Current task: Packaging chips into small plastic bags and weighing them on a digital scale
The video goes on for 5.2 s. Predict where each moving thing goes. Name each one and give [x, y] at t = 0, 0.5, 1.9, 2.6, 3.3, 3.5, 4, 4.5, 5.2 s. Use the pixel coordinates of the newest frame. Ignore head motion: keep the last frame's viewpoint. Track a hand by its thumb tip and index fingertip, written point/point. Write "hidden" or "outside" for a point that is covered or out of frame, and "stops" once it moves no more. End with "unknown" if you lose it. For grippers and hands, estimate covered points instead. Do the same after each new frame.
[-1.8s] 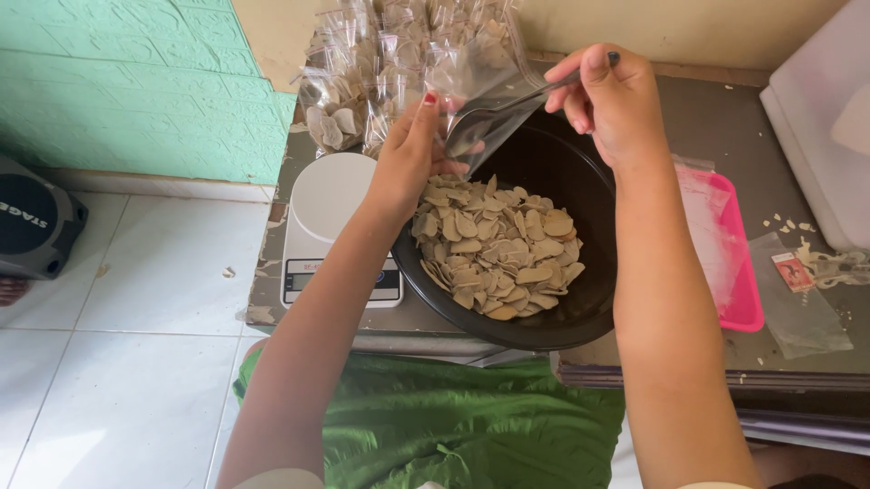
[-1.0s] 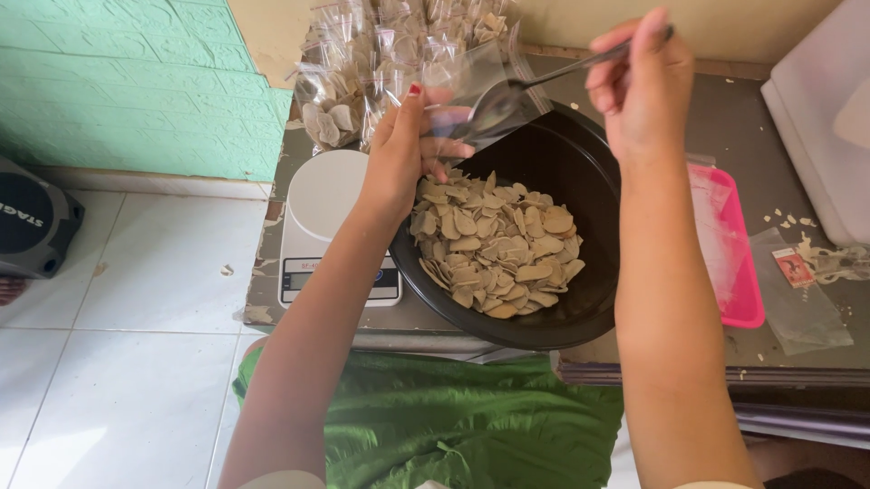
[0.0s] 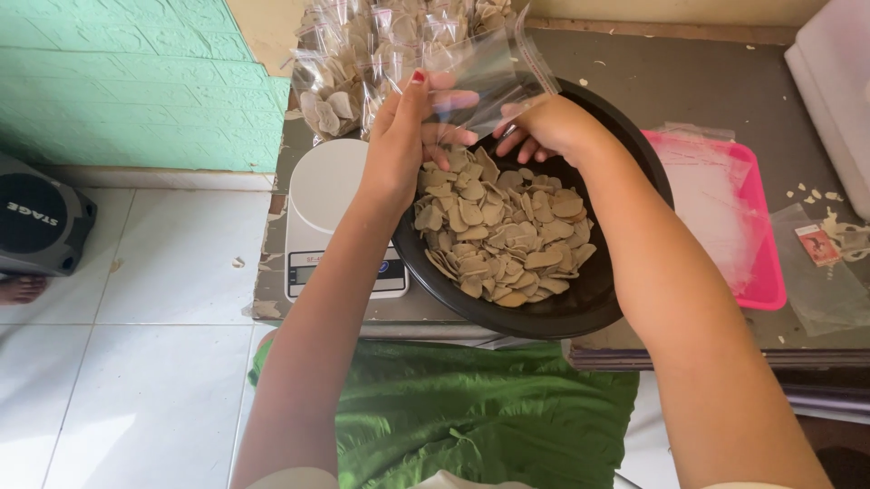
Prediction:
metal spoon: [498, 139] [498, 126] [577, 50] [539, 114] [498, 141] [498, 135] [515, 116] [569, 105] [571, 52]
clear plastic bag for chips: [489, 84] [483, 75] [493, 85] [484, 92] [477, 95] [477, 95] [473, 92] [477, 87] [491, 92]
left hand: [418, 77]/[453, 83] [411, 77]/[449, 80] [432, 83]/[463, 88] [427, 80]/[461, 85] [423, 83]/[457, 85] [422, 84]/[458, 86] [420, 80]/[455, 84] [421, 78]/[452, 77] [433, 86]/[465, 87]
right hand: [504, 108]/[495, 137] [519, 83]/[502, 114] outside/[618, 20] [558, 57]/[552, 89] [515, 106]/[506, 128] [518, 96]/[507, 122] [541, 62]/[532, 93] outside/[614, 50] outside/[606, 34]

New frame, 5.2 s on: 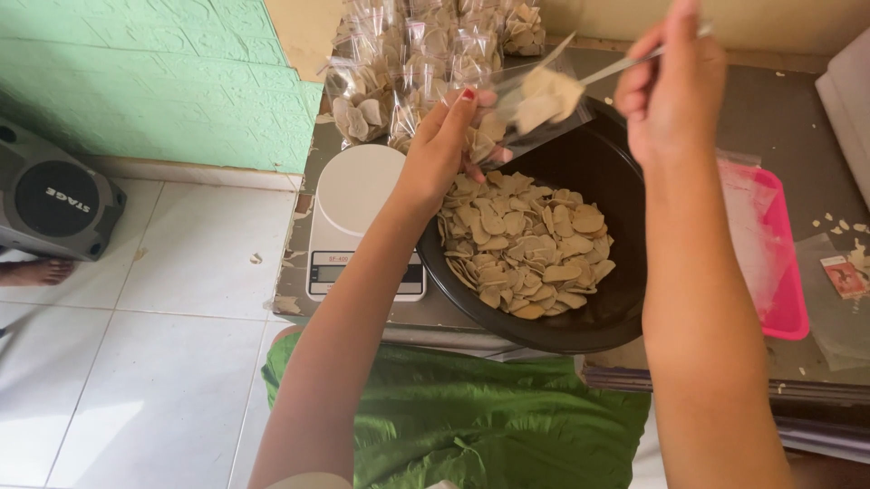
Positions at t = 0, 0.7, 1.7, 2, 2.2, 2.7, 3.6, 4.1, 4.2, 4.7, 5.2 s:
metal spoon: [605, 72] [571, 104] [542, 155] [528, 153] [516, 150] [523, 139] [631, 92] [602, 83] [615, 77] [560, 134] [519, 165]
clear plastic bag for chips: [523, 106] [487, 81] [502, 97] [502, 96] [501, 98] [492, 91] [502, 98] [513, 113] [511, 115] [503, 93] [507, 97]
left hand: [469, 98]/[498, 101] [422, 84]/[465, 76] [444, 93]/[477, 91] [441, 93]/[474, 90] [442, 93]/[476, 93] [434, 91]/[472, 88] [452, 89]/[484, 100] [465, 96]/[504, 107] [466, 92]/[509, 112] [441, 89]/[482, 96] [443, 87]/[464, 90]
right hand: [692, 0]/[640, 56] [620, 29]/[594, 79] [560, 105]/[555, 135] [541, 117]/[529, 146] [547, 110]/[531, 137] [557, 96]/[539, 124] outside/[698, 46] [708, 2]/[650, 58] [709, 11]/[645, 60] [584, 77]/[574, 111] [538, 122]/[531, 150]

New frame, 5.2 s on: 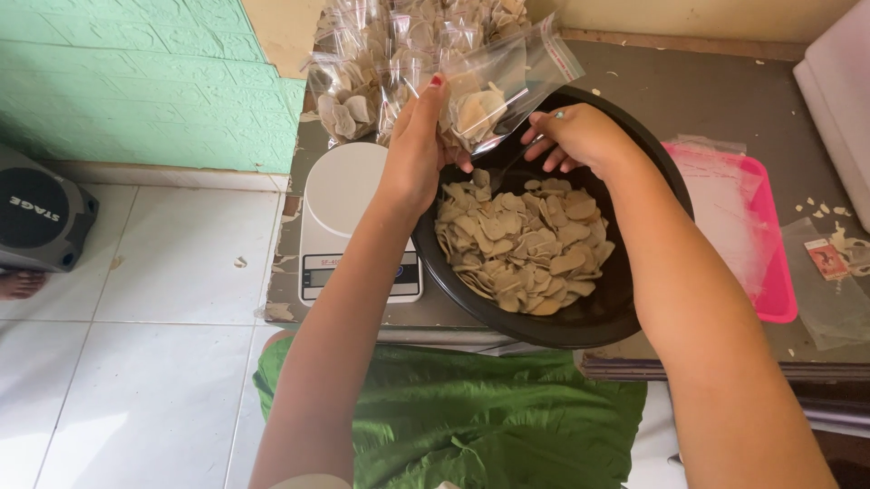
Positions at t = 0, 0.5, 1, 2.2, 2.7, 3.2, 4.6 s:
metal spoon: [514, 159] [512, 173] [507, 149] [609, 95] [686, 44] [600, 65] [549, 117]
clear plastic bag for chips: [503, 90] [502, 92] [504, 94] [498, 92] [503, 101] [513, 104] [468, 60]
left hand: [439, 80]/[458, 84] [439, 83]/[454, 85] [438, 84]/[448, 78] [439, 84]/[465, 92] [455, 84]/[493, 121] [459, 90]/[495, 96] [460, 90]/[472, 88]
right hand: [532, 115]/[525, 143] [511, 141]/[508, 166] [524, 110]/[515, 140] outside/[652, 51] outside/[742, 26] outside/[630, 52] [572, 65]/[560, 93]

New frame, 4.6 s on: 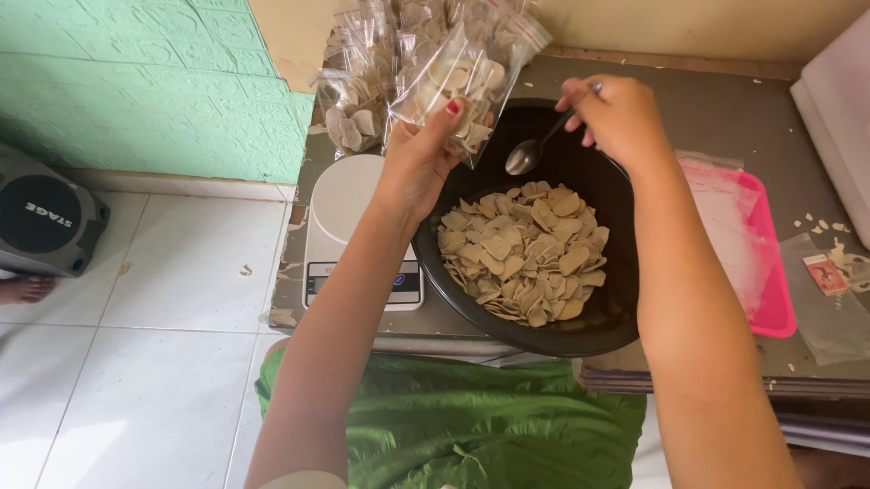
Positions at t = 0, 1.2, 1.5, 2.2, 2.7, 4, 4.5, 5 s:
metal spoon: [548, 133] [520, 145] [580, 115] [618, 65] [646, 56] [612, 79] hidden hidden
clear plastic bag for chips: [469, 79] [471, 89] [484, 97] [511, 116] [497, 101] [518, 113] [460, 92] [337, 148]
left hand: [461, 107]/[473, 105] [457, 110]/[440, 87] [473, 123]/[457, 93] [500, 139]/[488, 95] [477, 125]/[469, 96] [515, 165]/[503, 107] [471, 121]/[460, 80] [350, 164]/[339, 149]
right hand: [569, 83]/[558, 110] [553, 87]/[541, 121] [639, 27]/[616, 72] outside/[660, 50] [774, 2]/[716, 41] [571, 68]/[573, 24] [532, 115]/[518, 94] [529, 118]/[534, 95]

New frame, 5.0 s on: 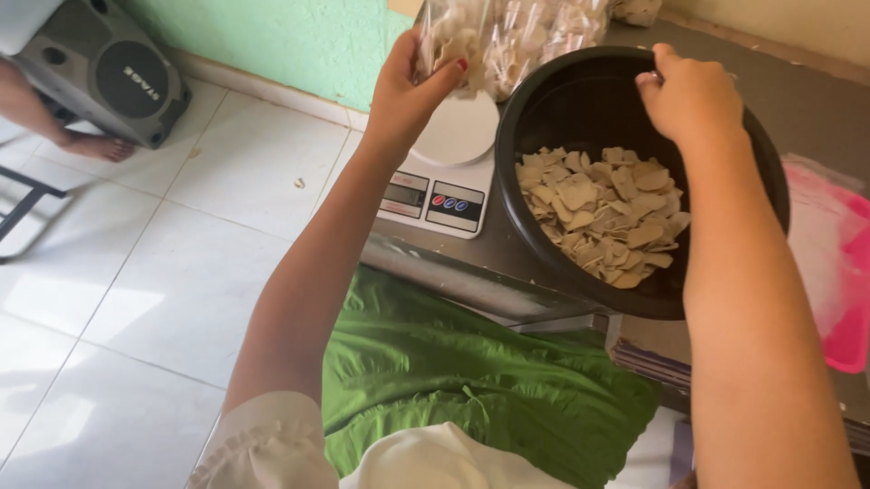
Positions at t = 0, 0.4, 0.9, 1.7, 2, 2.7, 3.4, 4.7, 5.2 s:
metal spoon: hidden hidden hidden hidden hidden [688, 98] [767, 29] hidden hidden
clear plastic bag for chips: [453, 48] [436, 102] [441, 108] [445, 108] [450, 106] outside outside [644, 1] [641, 1]
left hand: [461, 66]/[452, 52] [444, 101]/[427, 104] [448, 108]/[421, 100] [402, 80]/[397, 86] [435, 69]/[431, 98] outside [558, 125]/[576, 128] [553, 135]/[543, 162] [551, 127]/[525, 164]
right hand: [648, 73]/[658, 51] [655, 81]/[669, 44] [656, 84]/[670, 45] [659, 84]/[676, 44] [660, 87]/[678, 45] [587, 29]/outside outside [646, 13]/outside [792, 33]/[771, 43]

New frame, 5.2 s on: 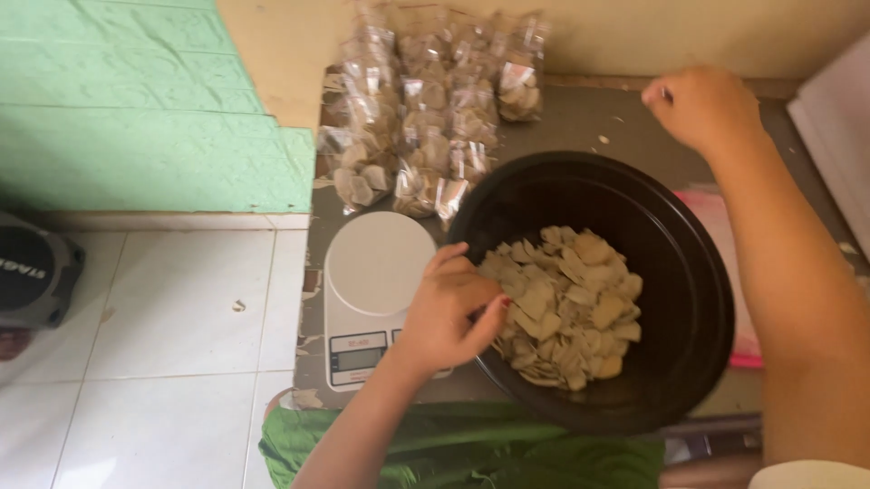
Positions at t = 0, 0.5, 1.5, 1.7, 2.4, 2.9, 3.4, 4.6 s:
metal spoon: hidden hidden hidden hidden [755, 250] [625, 274] [630, 242] [687, 217]
empty clear plastic bag: hidden hidden [783, 292] [826, 250] [731, 157] [607, 201] [615, 253] [568, 237]
left hand: [500, 295]/[483, 326] [517, 302]/[511, 314] [554, 239]/[549, 237] [578, 242]/[571, 244] [617, 271]/[607, 226] [579, 240]/[552, 201] [567, 238]/[567, 236] [564, 262]/[553, 245]
right hand: [661, 96]/[646, 103] [716, 271]/[722, 252] [772, 300]/[769, 298] [809, 246]/[850, 298] [813, 168]/[694, 130] [650, 203]/[602, 222] [660, 139]/[598, 146] [854, 128]/[762, 154]

